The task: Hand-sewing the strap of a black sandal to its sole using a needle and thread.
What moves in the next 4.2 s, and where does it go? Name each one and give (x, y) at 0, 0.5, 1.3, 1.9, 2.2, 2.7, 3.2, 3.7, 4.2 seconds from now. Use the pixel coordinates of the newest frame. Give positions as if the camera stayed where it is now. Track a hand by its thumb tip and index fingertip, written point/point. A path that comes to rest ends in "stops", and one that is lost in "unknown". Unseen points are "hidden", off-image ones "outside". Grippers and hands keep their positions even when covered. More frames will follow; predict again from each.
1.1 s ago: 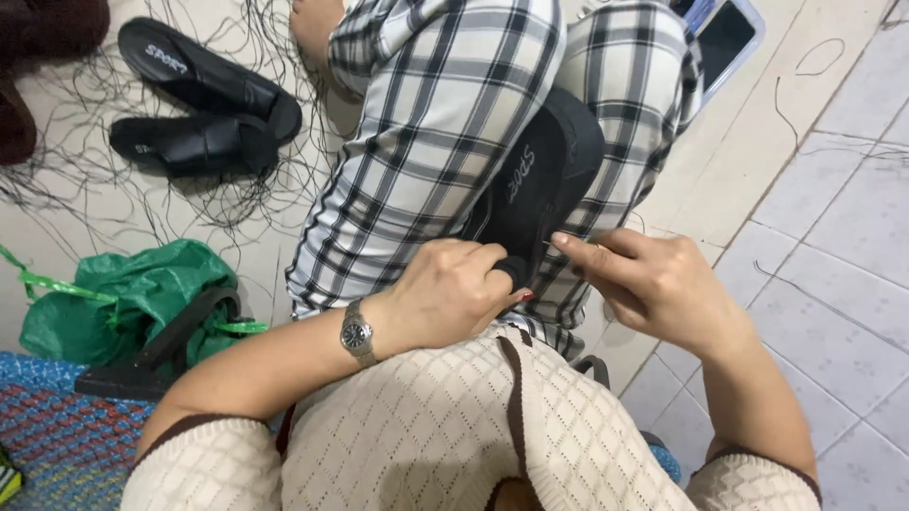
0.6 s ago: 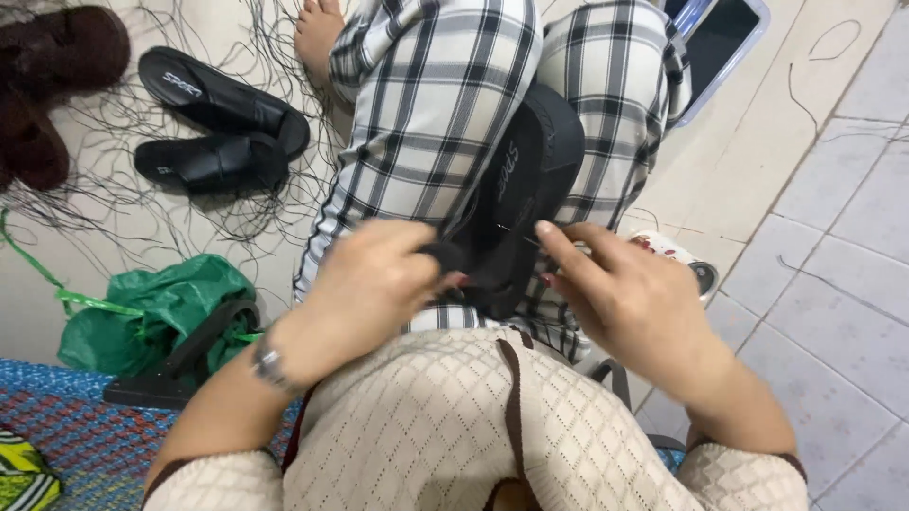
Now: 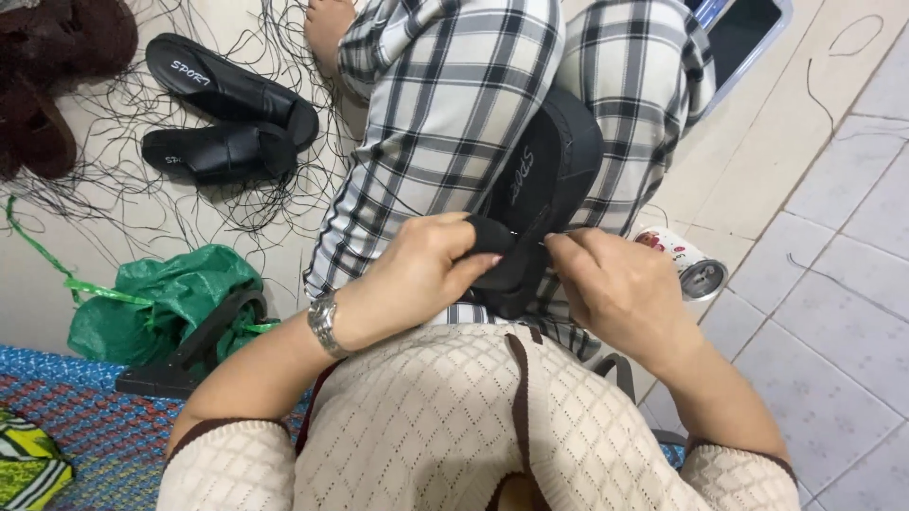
black sandal: (541, 192) (547, 199) (536, 199) (536, 199) (530, 207) (541, 203) (541, 186) (540, 200) (542, 201)
wooden-handled sewing awl: (571, 243) (612, 277) (617, 264) (620, 254) (606, 264) (601, 255) (598, 275) (571, 256) (562, 246)
left hand: (494, 255)/(463, 264) (482, 246)/(477, 245) (252, 171)/(230, 173) (489, 296)/(468, 288) (468, 311)/(426, 321) (501, 282)/(458, 261) (538, 281)/(487, 280) (487, 280)/(456, 272) (486, 243)/(486, 234)
right hand: (575, 254)/(559, 241) (574, 288)/(573, 282) unknown

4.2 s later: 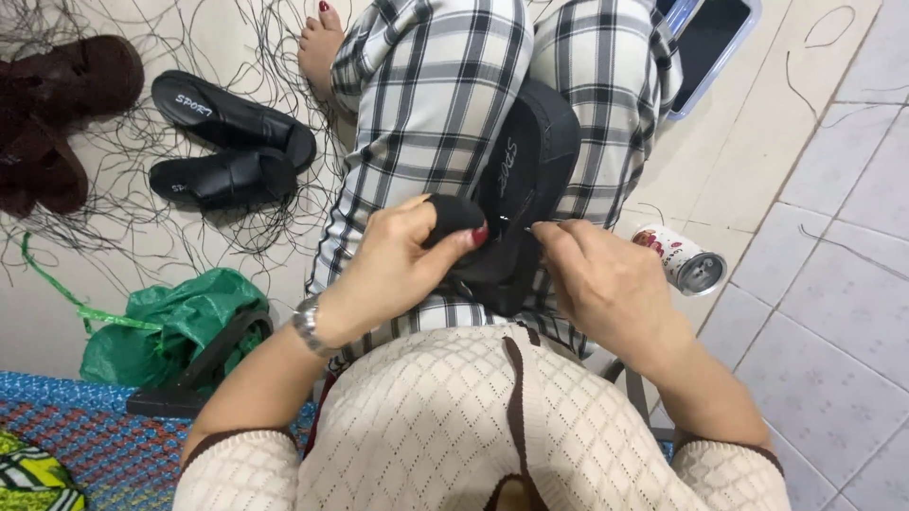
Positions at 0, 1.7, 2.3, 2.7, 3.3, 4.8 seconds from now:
black sandal: (524, 192) (520, 193) (520, 193) (520, 193) (525, 195) (533, 175)
wooden-handled sewing awl: (547, 234) (871, 280) (598, 248) (587, 256) (594, 235) (587, 227)
left hand: (472, 234)/(471, 225) (327, 186)/(316, 173) (436, 332)/(421, 331) (434, 292)/(387, 302) (503, 277)/(456, 241) (532, 270)/(508, 270)
right hand: (552, 247)/(543, 231) (835, 247)/(842, 248) (560, 231)/(562, 233) (549, 231)/(547, 239) (589, 233)/(547, 215) (589, 241)/(545, 226)

